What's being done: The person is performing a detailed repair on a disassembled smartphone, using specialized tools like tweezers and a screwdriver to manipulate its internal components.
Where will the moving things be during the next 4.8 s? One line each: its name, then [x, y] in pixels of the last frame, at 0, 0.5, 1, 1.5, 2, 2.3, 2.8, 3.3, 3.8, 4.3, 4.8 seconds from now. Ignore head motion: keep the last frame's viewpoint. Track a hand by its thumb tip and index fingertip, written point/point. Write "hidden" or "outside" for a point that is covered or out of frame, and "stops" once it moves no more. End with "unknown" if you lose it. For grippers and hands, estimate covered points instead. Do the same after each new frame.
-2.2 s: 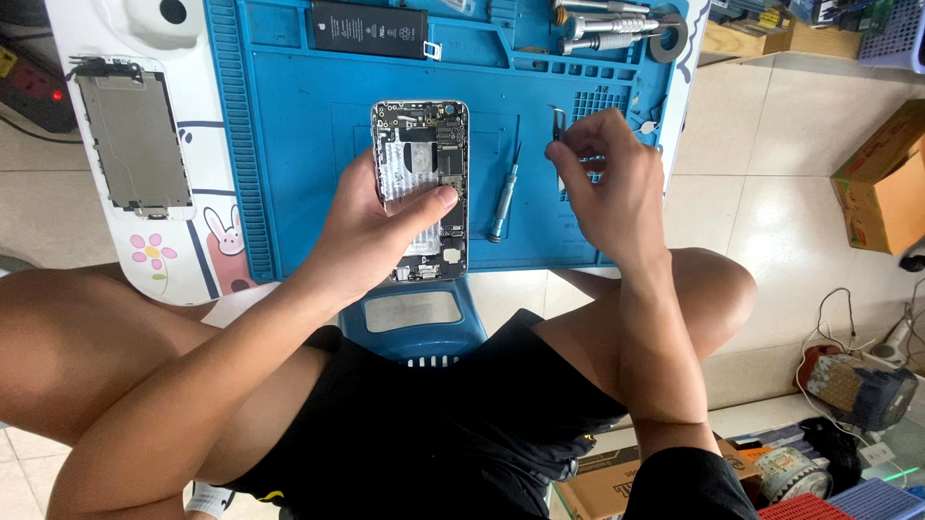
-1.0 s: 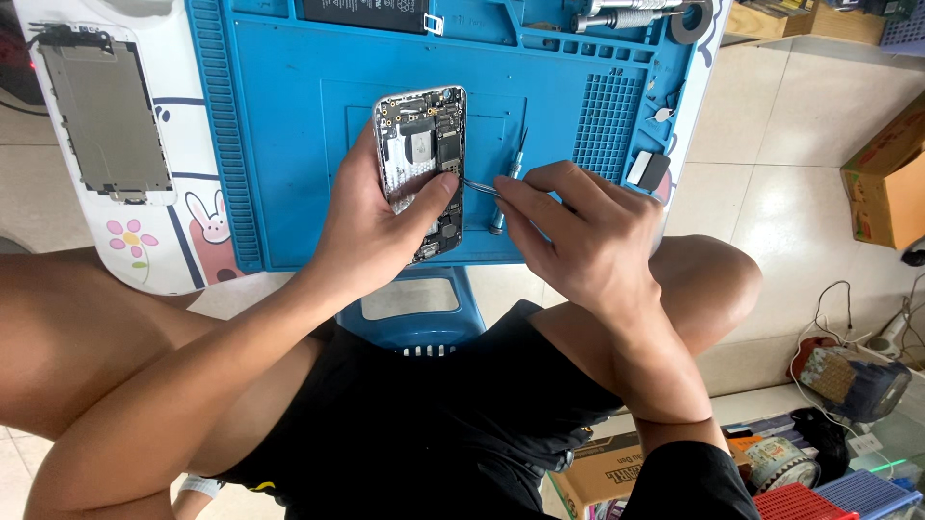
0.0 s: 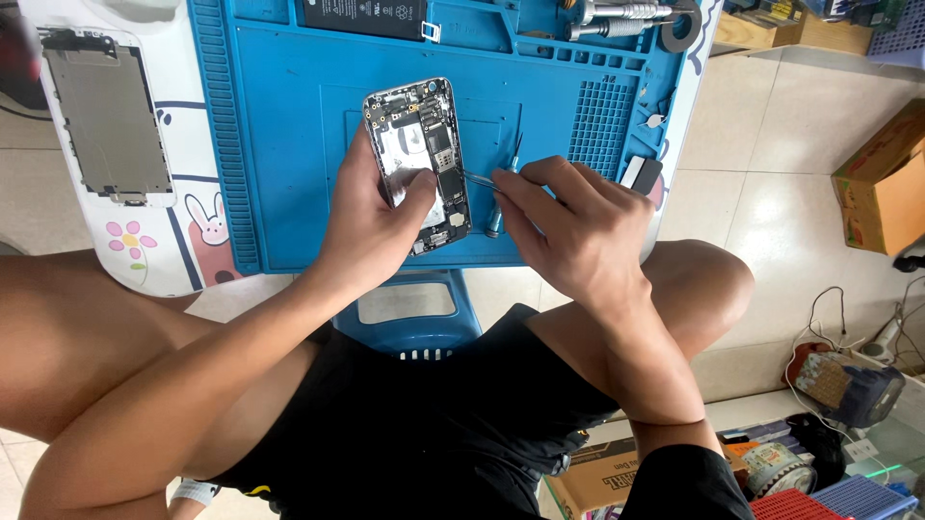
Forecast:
opened smartphone body: [418, 166] [419, 167] [414, 167] [408, 170] [408, 165] [411, 167] [414, 170] [449, 188] [470, 200] [465, 197] [450, 205]
curved metal tweezers: [506, 191] [503, 188] [505, 187] [492, 193] [544, 163] [578, 129] [619, 126] [576, 155] stops
left hand: [423, 176]/[426, 119] [429, 182]/[421, 120] [432, 183]/[419, 121] [434, 172]/[413, 127] [416, 174]/[410, 123] [414, 174]/[415, 127] [425, 173]/[420, 123] [450, 186]/[456, 157] [464, 204]/[477, 187] [458, 193]/[468, 176] [443, 168]/[458, 161]
right hand: [500, 182]/[494, 185] [498, 180]/[489, 182] [501, 180]/[492, 181] [483, 188]/[480, 186] [536, 158]/[532, 156] [569, 119]/[563, 116] [601, 112]/[602, 108] [495, 178]/[497, 166] [472, 182]/[505, 155] [478, 177]/[498, 155] [460, 185]/[482, 171]

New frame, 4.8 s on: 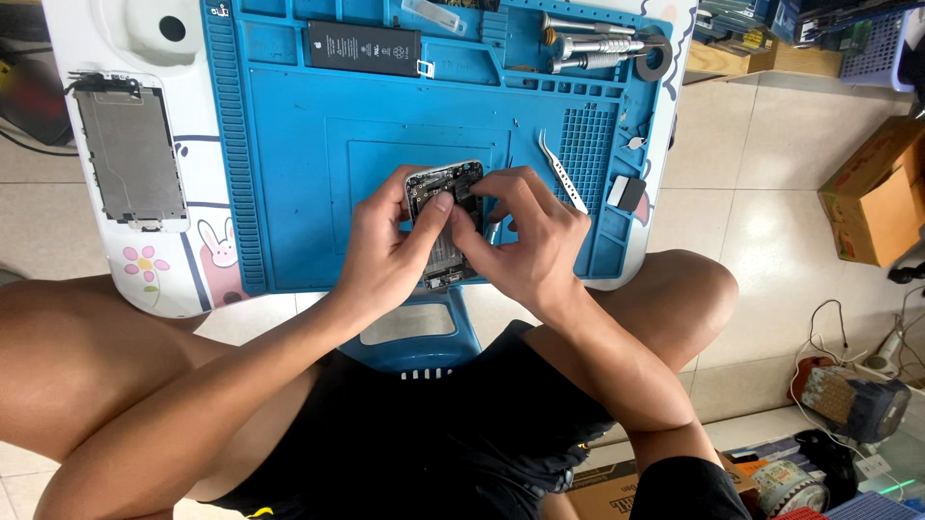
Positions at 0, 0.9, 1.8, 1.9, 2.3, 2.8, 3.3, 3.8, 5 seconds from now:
opened smartphone body: [445, 222] [441, 210] [438, 212] [439, 211] [438, 214] [436, 215] [437, 216] [424, 233] [412, 225]
curved metal tweezers: [562, 175] [562, 175] [562, 175] [562, 175] [562, 175] [562, 175] [562, 175] [562, 175] [584, 199]
left hand: [438, 189]/[452, 183] [430, 191]/[422, 195] [435, 203]/[417, 176] [432, 203]/[417, 179] [436, 205]/[419, 173] [435, 194]/[425, 166] [451, 194]/[426, 137] [442, 212]/[430, 166] [424, 259]/[404, 194]
right hand: [454, 204]/[473, 190] [449, 206]/[468, 177] [452, 196]/[458, 202] [452, 196]/[459, 202] [448, 201]/[455, 210] [452, 199]/[455, 203] [464, 210]/[466, 205] [494, 185]/[495, 189] [565, 183]/[564, 184]

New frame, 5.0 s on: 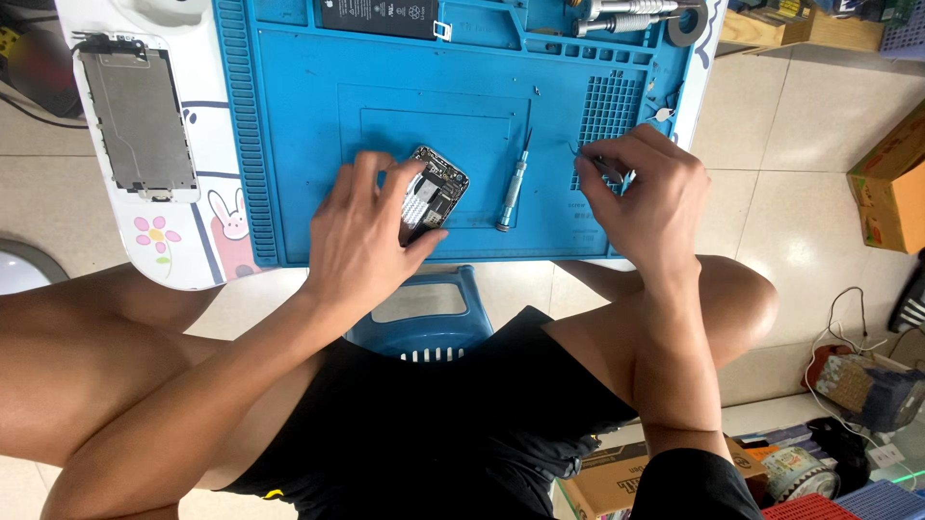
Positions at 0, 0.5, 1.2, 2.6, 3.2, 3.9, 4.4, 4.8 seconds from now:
curved metal tweezers: [607, 169] [553, 177] [504, 165] [493, 165] [487, 165] [489, 175] [484, 166] [482, 165]
left hand: [435, 235]/[416, 166] [437, 226]/[412, 168] [418, 175]/[422, 151] [397, 141]/[405, 167] [422, 147]/[414, 162] [419, 152]/[423, 145] [419, 149]/[420, 150] [420, 147]/[421, 152]
right hand: [585, 155]/[583, 156] [527, 176]/[523, 166] [487, 171]/[487, 165] [470, 163]/[467, 160] [469, 165]/[469, 161] [470, 172]/[471, 175] [464, 161]/[464, 162] [461, 159]/[460, 162]

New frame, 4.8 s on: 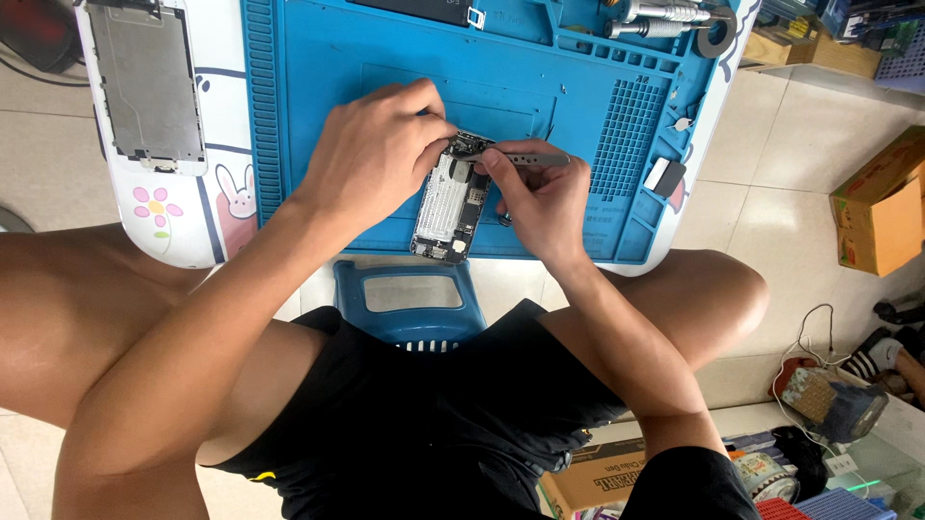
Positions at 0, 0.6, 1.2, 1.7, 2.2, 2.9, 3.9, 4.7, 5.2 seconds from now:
curved metal tweezers: [520, 160] [506, 173] [480, 211] [502, 183] [566, 147] [524, 164] [518, 162] [606, 157] [487, 200]
left hand: [448, 135]/[448, 141] [447, 133]/[449, 135] [449, 133]/[450, 134] [448, 132]/[449, 133] [442, 128]/[457, 111] [441, 135]/[454, 125] stops
right hand: [490, 152]/[487, 155] [483, 165]/[483, 161] [467, 190]/[462, 184] [479, 171]/[482, 168] [536, 139]/[535, 136] [492, 158]/[496, 151] [491, 156]/[494, 150] [589, 140]/[567, 148] [473, 190]/[464, 161]

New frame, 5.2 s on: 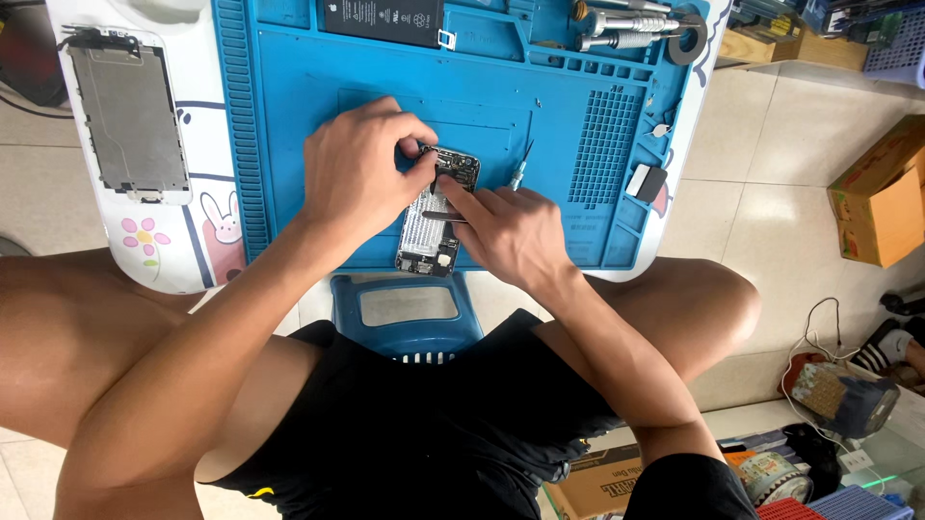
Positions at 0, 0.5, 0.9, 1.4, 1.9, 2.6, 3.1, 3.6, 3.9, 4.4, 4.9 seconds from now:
curved metal tweezers: [470, 218] [463, 216] [465, 205] [452, 205] [448, 215] [476, 198] [515, 174] [518, 177] [523, 178] [475, 211] [463, 233]
left hand: [424, 151]/[432, 146] [422, 149]/[427, 145] [418, 152]/[429, 144] [421, 153]/[429, 148] [421, 158]/[431, 147] [421, 155]/[430, 143] [423, 161]/[429, 142] [425, 153]/[429, 142] [416, 151]/[429, 146] [425, 155]/[427, 144] [422, 178]/[418, 163]
right hand: [455, 209]/[445, 181] [452, 205]/[436, 170] [459, 198]/[438, 166] [451, 205]/[438, 170] [453, 209]/[439, 162] [459, 195]/[444, 168] [499, 165]/[488, 142] [498, 171]/[493, 152] [503, 172]/[500, 157] [426, 282]/[469, 157] [429, 292]/[464, 159]

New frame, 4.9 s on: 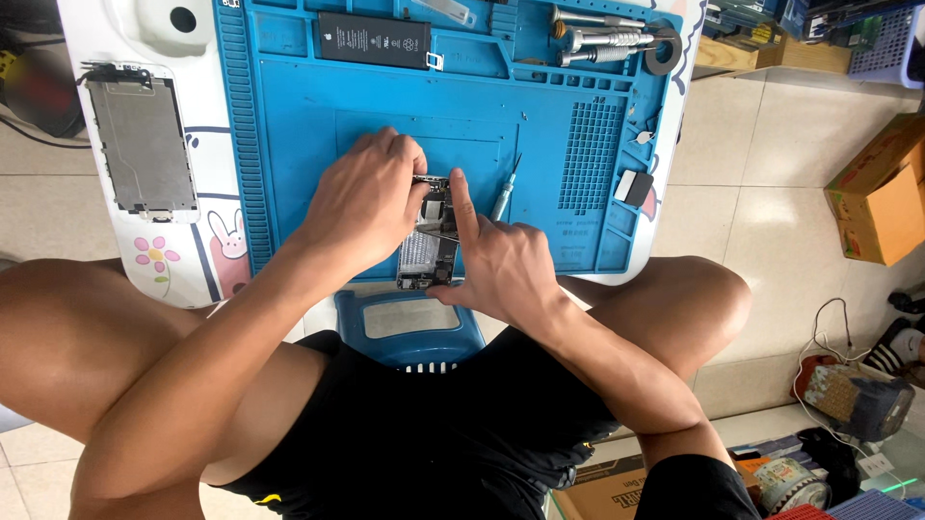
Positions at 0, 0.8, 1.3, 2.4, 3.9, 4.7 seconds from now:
opened smartphone body: [431, 233] [469, 231] [475, 234] [479, 220] [475, 221] [484, 229]
curved metal tweezers: [460, 241] [543, 192] [538, 206] [545, 219] [541, 209] [550, 190]
left hand: [418, 190]/[414, 176] [457, 179]/[475, 158] [469, 194]/[451, 172] [477, 205]/[470, 192] [475, 206]/[465, 184] [477, 202]/[473, 173]
right hand: [428, 299]/[457, 170] [484, 198]/[489, 183] [482, 208]/[495, 219] [487, 210]/[503, 204] [477, 207]/[505, 211] [496, 199]/[512, 209]

